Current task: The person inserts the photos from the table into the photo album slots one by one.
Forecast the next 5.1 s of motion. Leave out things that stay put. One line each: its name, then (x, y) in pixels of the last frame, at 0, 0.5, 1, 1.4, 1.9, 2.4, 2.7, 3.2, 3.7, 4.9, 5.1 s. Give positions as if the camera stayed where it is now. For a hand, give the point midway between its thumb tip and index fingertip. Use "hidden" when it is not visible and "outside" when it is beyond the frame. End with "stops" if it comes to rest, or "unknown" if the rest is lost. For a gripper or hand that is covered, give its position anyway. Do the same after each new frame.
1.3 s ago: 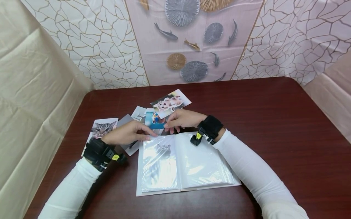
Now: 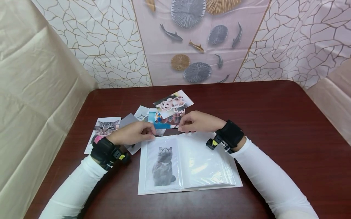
left hand: (159, 136) (154, 130) (143, 124) (135, 121) (120, 118) (109, 122) (110, 123) (110, 122) (107, 123) stops
right hand: (183, 130) (189, 135) (194, 136) (200, 137) stops

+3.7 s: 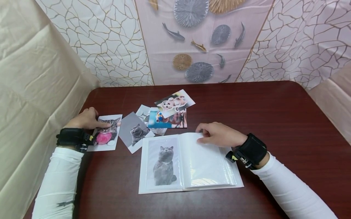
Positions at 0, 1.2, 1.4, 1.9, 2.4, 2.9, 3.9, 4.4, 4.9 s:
photo of tabby cat with pink heart: (105, 132) (107, 132) (108, 132) (106, 128) (109, 123) (122, 115) (142, 112) (152, 112) (156, 114)
left hand: (109, 121) (109, 124) (108, 123) (108, 112) (110, 106) (116, 102) (132, 104) (141, 105) (146, 106)

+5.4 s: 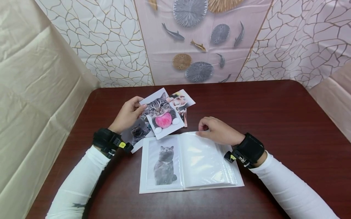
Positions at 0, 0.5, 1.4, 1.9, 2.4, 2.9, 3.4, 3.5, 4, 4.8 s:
photo of tabby cat with pink heart: (161, 113) (167, 111) (173, 112) (177, 110) (179, 110) (184, 110) (187, 111) stops
left hand: (151, 105) (157, 103) (163, 101) (167, 98) (171, 98) (177, 96) (180, 94) (181, 95) (180, 107) (181, 107)
right hand: (202, 133) (207, 132) (206, 125) (206, 126) (205, 125) stops

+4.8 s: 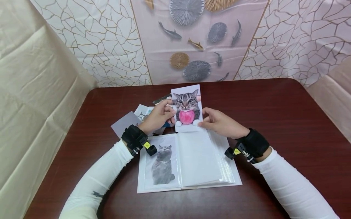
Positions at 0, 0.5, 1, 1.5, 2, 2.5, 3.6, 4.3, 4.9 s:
photo of tabby cat with pink heart: (186, 109) (187, 109) (187, 110) (187, 112) (187, 113) (187, 114) (188, 117) stops

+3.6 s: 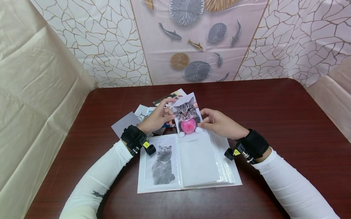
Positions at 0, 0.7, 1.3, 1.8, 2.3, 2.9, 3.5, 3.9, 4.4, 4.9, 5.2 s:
photo of tabby cat with pink heart: (188, 117) (188, 119) (188, 120) (188, 120) (188, 122) (188, 123) (190, 126) stops

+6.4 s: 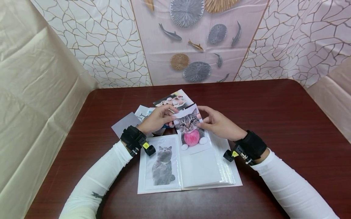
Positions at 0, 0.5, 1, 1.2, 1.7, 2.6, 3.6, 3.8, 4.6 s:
photo of tabby cat with pink heart: (191, 130) (191, 131) (191, 131) (191, 132) (192, 133) (192, 134) (192, 137) (192, 137) (192, 140)

